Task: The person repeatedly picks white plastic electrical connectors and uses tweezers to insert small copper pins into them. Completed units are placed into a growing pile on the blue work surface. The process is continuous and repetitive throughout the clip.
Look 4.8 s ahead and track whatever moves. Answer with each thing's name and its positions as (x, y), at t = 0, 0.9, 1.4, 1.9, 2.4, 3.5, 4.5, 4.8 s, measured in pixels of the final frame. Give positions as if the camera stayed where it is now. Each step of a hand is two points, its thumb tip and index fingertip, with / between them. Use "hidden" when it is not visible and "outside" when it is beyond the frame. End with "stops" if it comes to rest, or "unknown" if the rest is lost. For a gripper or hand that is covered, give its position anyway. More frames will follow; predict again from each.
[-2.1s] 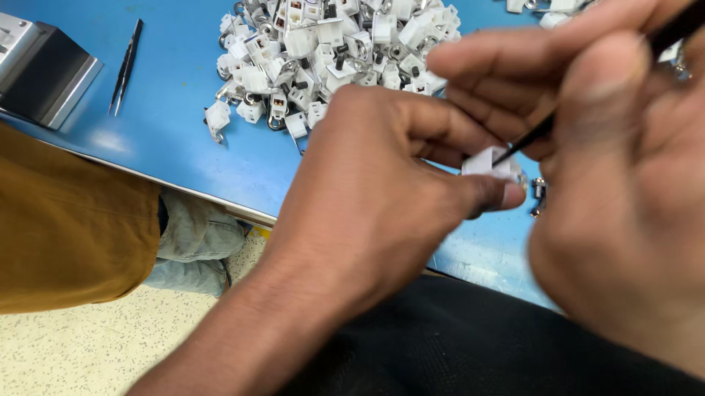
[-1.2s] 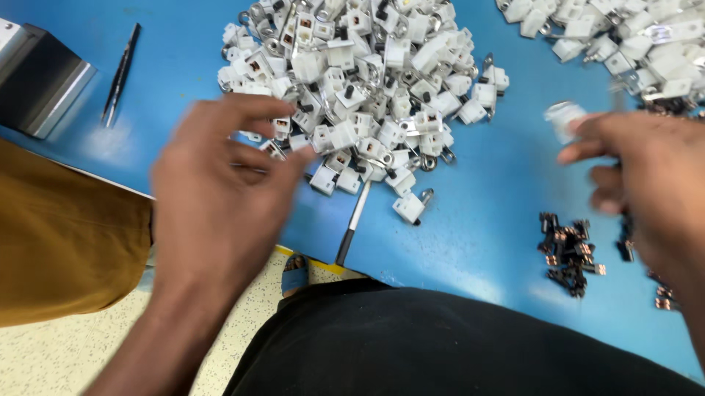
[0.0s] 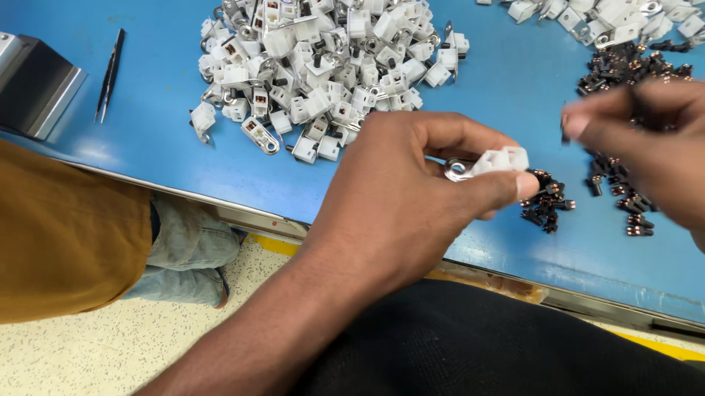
black tweezers: (639, 105) (544, 126) (605, 42) (552, 54) outside (567, 73) (602, 123) (552, 95)
white plastic connector: (493, 164) (450, 121) (487, 108) (398, 117) (204, 86) stops
white plastic connector: hidden hidden hidden hidden hidden (451, 175) (445, 156) (455, 148)
black and copper pin: (565, 134) (541, 121) (517, 108) hidden hidden hidden hidden hidden
black and copper pin: hidden hidden hidden hidden hidden (499, 131) (472, 147) (487, 142)
left hand: (521, 187)/(509, 167) (476, 132)/(467, 121) (530, 132)/(512, 115) (429, 140)/(419, 121) (234, 103)/(185, 40) (477, 202)/(460, 184) (475, 179)/(456, 152) (495, 173)/(474, 150)
right hand: (559, 115)/(564, 110) (500, 124)/(499, 114) outside outside/(533, 10) (501, 12)/outside (498, 119)/(506, 114) (613, 39)/(570, 45) (633, 7)/(528, 8)

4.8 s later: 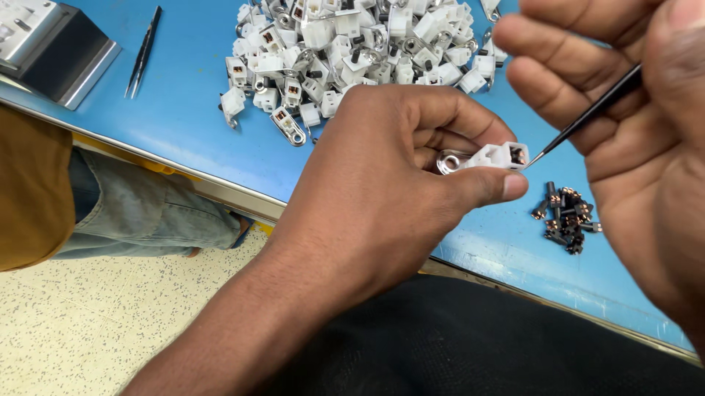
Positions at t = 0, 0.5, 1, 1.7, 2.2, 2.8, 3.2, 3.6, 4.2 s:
black tweezers: (589, 113) (540, 115) (579, 129) (606, 139) (533, 175) (635, 223) (603, 152) (537, 137) (576, 111)
white plastic connector: (490, 157) (484, 131) (332, 120) (270, 120) (284, 139) stops
white plastic connector: hidden hidden hidden (539, 160) (444, 197) (479, 217) (481, 191) (460, 193) (491, 182)
black and copper pin: hidden hidden hidden hidden hidden (577, 216) (563, 209) (545, 200) (497, 177)
left hand: (522, 187)/(501, 162) (525, 162)/(499, 148) (354, 144)/(348, 122) (262, 126)/(249, 105) (455, 244)/(454, 186) (510, 252)/(486, 211) (502, 231)/(456, 215) (520, 219)/(482, 193) (521, 212)/(472, 198)
right hand: (691, 29)/(573, 22) (602, 18)/(509, 32) (528, 19)/(531, 16) (534, 160)/(546, 153) (477, 207)/(488, 208) (589, 229)/(601, 222) (532, 202)/(536, 191) (513, 190)/(517, 177) outside/(542, 31)

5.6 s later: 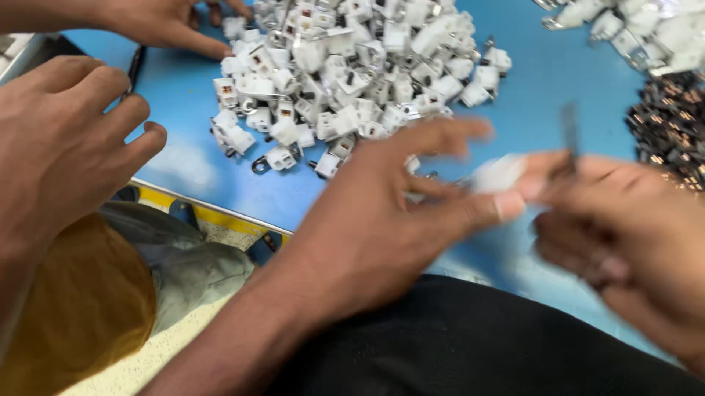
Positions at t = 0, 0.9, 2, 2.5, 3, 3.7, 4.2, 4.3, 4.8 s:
black tweezers: (569, 143) (646, 128) (574, 136) (577, 66) (579, 35) (616, 176) (587, 171) (601, 173) (572, 175)
white plastic connector: (496, 176) (477, 197) (495, 189) (241, 75) hidden hidden hidden hidden hidden
white plastic connector: hidden hidden hidden hidden (507, 68) (465, 239) (446, 234) (440, 230) (445, 224)
left hand: (510, 207)/(485, 149) (523, 228)/(505, 184) (520, 227)/(501, 194) (284, 89)/(267, 38) (331, 115)/(312, 54) (462, 254)/(463, 226) (452, 259)/(452, 220) (452, 254)/(450, 214) (464, 250)/(457, 203)
right hand: (543, 194)/(525, 194) (541, 167)/(528, 165) (615, 29)/(517, 40) outside (528, 77)/(536, 92) (601, 205)/(597, 185) (564, 212)/(578, 195) (554, 200)/(568, 185) (550, 208)/(565, 196)

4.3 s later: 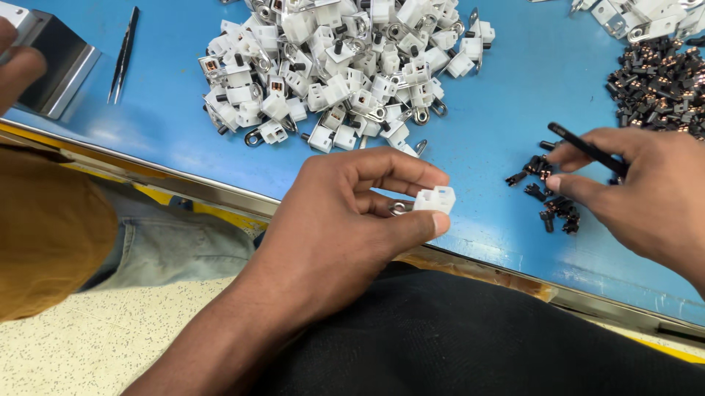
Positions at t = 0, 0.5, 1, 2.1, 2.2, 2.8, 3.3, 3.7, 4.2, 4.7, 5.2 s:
black tweezers: (589, 150) (562, 153) (664, 88) (593, 85) (591, 85) hidden hidden (536, 134) (534, 149) (585, 150) (586, 100)
white plastic connector: (432, 201) (436, 195) (507, 157) (508, 142) (508, 142) (215, 74) (226, 98) (235, 120) stops
white plastic connector: hidden hidden hidden hidden hidden hidden hidden hidden (464, 191) (480, 136) (470, 144)
black and copper pin: hidden hidden hidden hidden hidden hidden hidden hidden hidden (501, 119) (495, 140)
left hand: (444, 225)/(442, 189) (456, 221)/(449, 178) (528, 192)/(506, 158) (535, 171)/(515, 140) (534, 172)/(512, 142) (256, 96)/(225, 59) (289, 89)/(264, 34) (485, 160)/(471, 159) (486, 212)/(464, 199) (504, 153)/(485, 143) (491, 168)/(471, 144)
right hand: (544, 178)/(558, 163) (541, 186)/(556, 175) (561, 141)/(546, 131) (701, 13)/(576, 20) outside/(565, 20) outside unknown

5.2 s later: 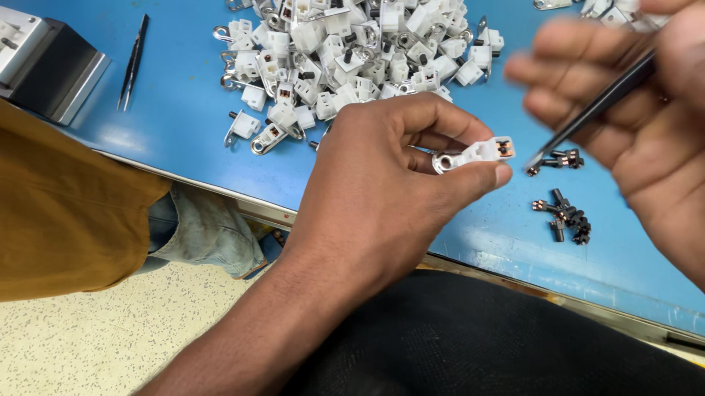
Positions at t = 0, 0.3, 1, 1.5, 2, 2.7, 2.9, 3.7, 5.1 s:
black tweezers: (595, 108) (564, 86) outside outside (554, 168) (663, 166) (585, 188) (610, 61) (550, 193)
white plastic connector: (479, 153) (481, 147) (235, 105) (240, 102) (246, 96) (246, 96) (246, 96) (246, 96) hidden
white plastic connector: hidden hidden (577, 13) (576, 21) (464, 202) (481, 151) (456, 166) (480, 159) hidden
black and copper pin: hidden hidden hidden hidden (527, 175) (512, 139) hidden hidden hidden
left hand: (499, 176)/(478, 151) (508, 169)/(485, 154) (254, 120)/(230, 90) (343, 105)/(325, 63) (492, 230)/(481, 200) (508, 171)/(501, 147) (487, 180)/(486, 158) (517, 173)/(514, 145) (502, 219)/(471, 207)
right hand: (668, 34)/(596, 27) outside/(516, 32) (566, 17)/(575, 2) (557, 38)/(572, 33) (531, 188)/(533, 167) (535, 153)/(544, 137) (530, 158)/(517, 144) (580, 84)/(548, 82) (533, 216)/(544, 202)

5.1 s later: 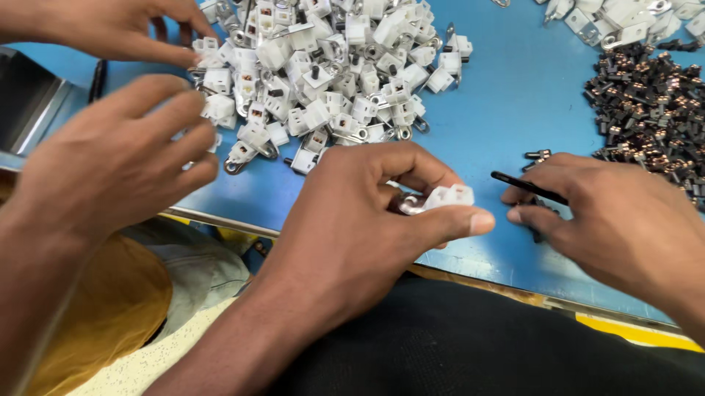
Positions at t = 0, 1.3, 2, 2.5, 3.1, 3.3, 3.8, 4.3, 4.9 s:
black tweezers: (531, 188) (560, 104) outside (548, 23) (600, 166) (572, 202) (592, 168) (554, 171) (559, 105)
white plastic connector: (443, 199) (460, 167) (253, 105) hidden hidden hidden hidden hidden hidden
white plastic connector: hidden hidden hidden (487, 45) (393, 201) (397, 223) (464, 195) (463, 153) (502, 159)
left hand: (482, 223)/(453, 211) (509, 194)/(480, 174) (295, 113)/(278, 78) (339, 121)/(321, 88) (441, 214)/(430, 202) (431, 238)/(430, 229) (505, 223)/(488, 206) (488, 172)/(491, 150) (551, 190)/(512, 205)
right hand: (516, 212)/(525, 197) (643, 4)/(532, 13) (551, 14)/outside (496, 69)/(512, 52) (557, 201)/(578, 196) (530, 232)/(547, 216) (528, 199)/(536, 186) (503, 164)/(502, 145) (648, 30)/outside

